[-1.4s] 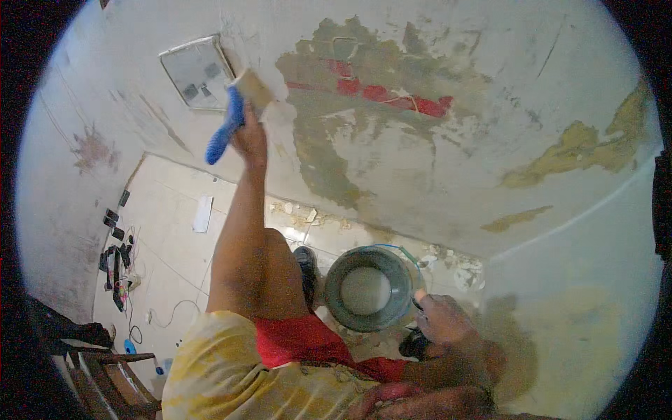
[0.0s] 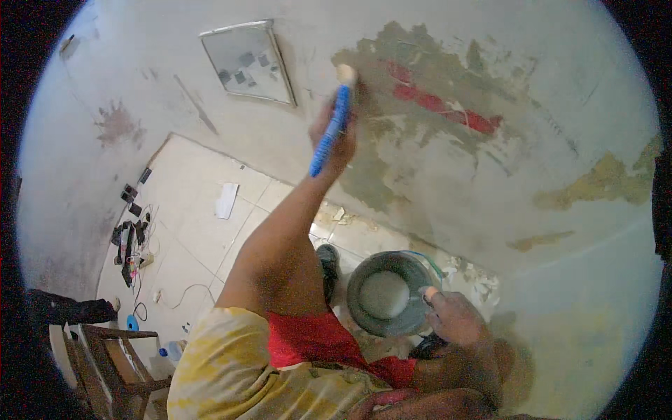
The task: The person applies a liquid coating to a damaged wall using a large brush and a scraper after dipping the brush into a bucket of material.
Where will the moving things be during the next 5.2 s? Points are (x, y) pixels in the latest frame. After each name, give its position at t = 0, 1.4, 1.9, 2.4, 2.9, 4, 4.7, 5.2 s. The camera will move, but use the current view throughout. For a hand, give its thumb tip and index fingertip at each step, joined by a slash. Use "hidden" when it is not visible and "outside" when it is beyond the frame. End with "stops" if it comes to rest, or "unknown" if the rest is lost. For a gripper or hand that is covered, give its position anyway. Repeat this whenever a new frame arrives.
wide paintbrush with blue handle: (339, 113) (280, 103) (288, 82) (272, 68) (274, 63) (331, 66) (328, 98) (267, 111)
left hand: (352, 110)/(341, 93) (296, 92)/(282, 79) (299, 74)/(288, 62) (287, 63)/(276, 50) (291, 58)/(279, 43) (343, 58)/(332, 39) (336, 88)/(326, 73) (284, 103)/(278, 94)
right hand: (432, 316)/(433, 297) (421, 311)/(418, 294) (428, 319)/(426, 299) (430, 319)/(432, 300) (434, 317)/(433, 303) (429, 318)/(427, 300) (432, 316)/(429, 298) (435, 317)/(433, 301)

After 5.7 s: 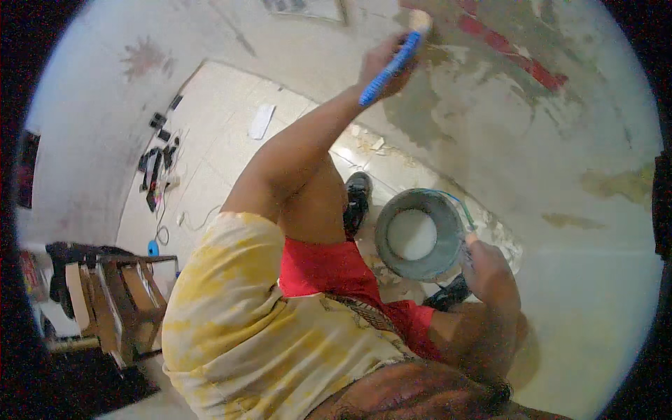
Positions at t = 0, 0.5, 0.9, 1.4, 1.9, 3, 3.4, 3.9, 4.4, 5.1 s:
wide paintbrush with blue handle: (401, 56) (376, 58) (303, 62) (337, 30) (333, 52) (321, 21) (344, 41) stops
scraper with orange-tipped handle: (469, 243) (469, 242) (475, 255) (475, 256) (475, 259) (473, 251) (478, 262) (476, 258) stops
left hand: (416, 59)/(409, 35) (388, 60)/(387, 35) (315, 63)/(307, 53) (359, 19)/(350, 14) (353, 49)/(335, 36) (346, 10)/outside (364, 35)/(341, 17) stops
right hand: (464, 262)/(466, 241) (467, 263)/(470, 239) (472, 272)/(475, 257) (473, 275)/(474, 255) (473, 275)/(476, 258) (468, 269)/(471, 246) (472, 278)/(476, 259) stops

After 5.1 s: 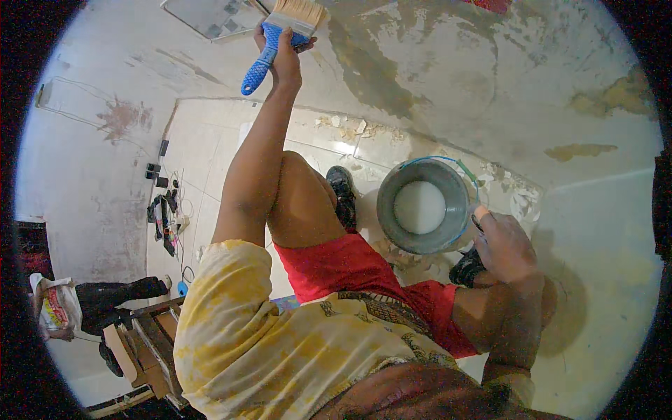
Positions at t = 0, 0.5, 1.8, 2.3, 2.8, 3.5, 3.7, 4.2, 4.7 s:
wide paintbrush with blue handle: (274, 40) (274, 39) (309, 24) (345, 25) (416, 48) (356, 31) (314, 30) (274, 26) (347, 20)
left hand: (289, 29)/(269, 20) (291, 28)/(271, 19) (330, 10)/outside (362, 5)/outside (437, 36)/outside (375, 28)/outside (333, 26)/outside (284, 12)/(250, 0) (368, 8)/outside

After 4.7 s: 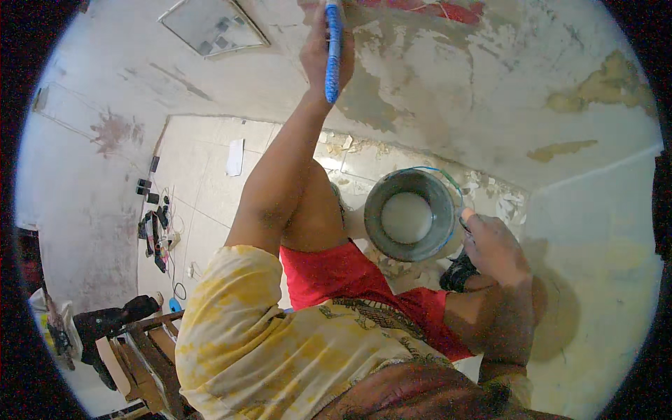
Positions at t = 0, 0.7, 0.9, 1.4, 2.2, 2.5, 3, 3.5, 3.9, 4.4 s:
wide paintbrush with blue handle: (334, 40) (321, 44) (240, 51) (348, 42) (316, 40) (237, 49) (253, 41) (330, 36) (297, 29) (281, 38)
scraper with orange-tipped handle: (466, 218) (458, 212) (461, 214) (451, 211) (454, 212) (449, 209) (451, 209) stops
left hand: (353, 28)/(332, 7) (335, 41)/(324, 23) (252, 39)/(237, 32) (355, 41)/(342, 15) (331, 36)/(329, 22) (249, 32)/(249, 24) (260, 27)/(262, 15) (340, 35)/(338, 24) (311, 21)/(308, 12) (291, 28)/(291, 18)
right hand: (468, 237)/(468, 220) (460, 232)/(457, 209) (463, 238)/(459, 212) (457, 231)/(451, 208) (458, 234)/(454, 210) (455, 232)/(451, 207) (456, 232)/(454, 208) stops

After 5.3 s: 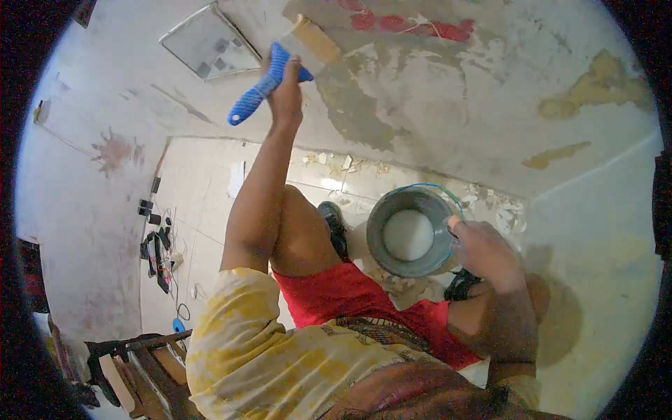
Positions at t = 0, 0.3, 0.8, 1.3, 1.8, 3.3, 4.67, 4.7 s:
wide paintbrush with blue handle: (280, 69) (349, 90) (333, 84) (339, 84) (359, 80) (303, 69) (293, 85) (307, 89)
left hand: (295, 58)/(278, 46) (372, 90)/(365, 67) (354, 81)/(344, 62) (352, 82)/(343, 58) (371, 83)/(365, 58) (330, 66)/(318, 46) (306, 80)/(296, 59) (318, 86)/(313, 63)

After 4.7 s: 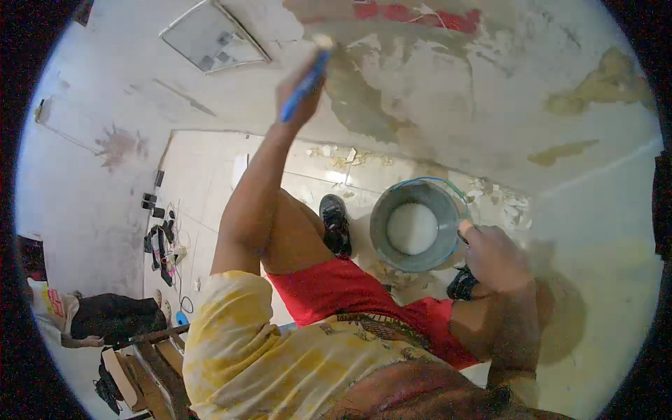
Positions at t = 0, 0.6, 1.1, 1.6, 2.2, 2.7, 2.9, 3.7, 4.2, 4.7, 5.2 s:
wide paintbrush with blue handle: (311, 78) (271, 67) (282, 69) (300, 72) (299, 72) (334, 84) (284, 69) (416, 127) (450, 111) hidden (466, 104)
scraper with orange-tipped handle: (465, 230) (468, 228) (462, 224) (464, 224) (465, 223) (459, 218) (463, 222) (432, 216) (427, 227) (448, 232) (433, 229)
left hand: (322, 75)/(316, 52) (281, 56)/(265, 40) (299, 56)/(287, 37) (314, 62)/(307, 42) (308, 66)/(302, 47) (346, 88)/(347, 67) (298, 58)/(284, 41) (410, 137)/(422, 124) (455, 120)/(470, 101) unknown
right hand: (472, 249)/(467, 229) (470, 247)/(467, 226) (467, 244)/(462, 222) (469, 244)/(463, 224) (469, 240)/(464, 217) (467, 237)/(461, 217) (468, 241)/(467, 221) (437, 227)/(436, 221) (426, 237)/(437, 247) (456, 245)/(452, 233) (436, 235)/(438, 241)

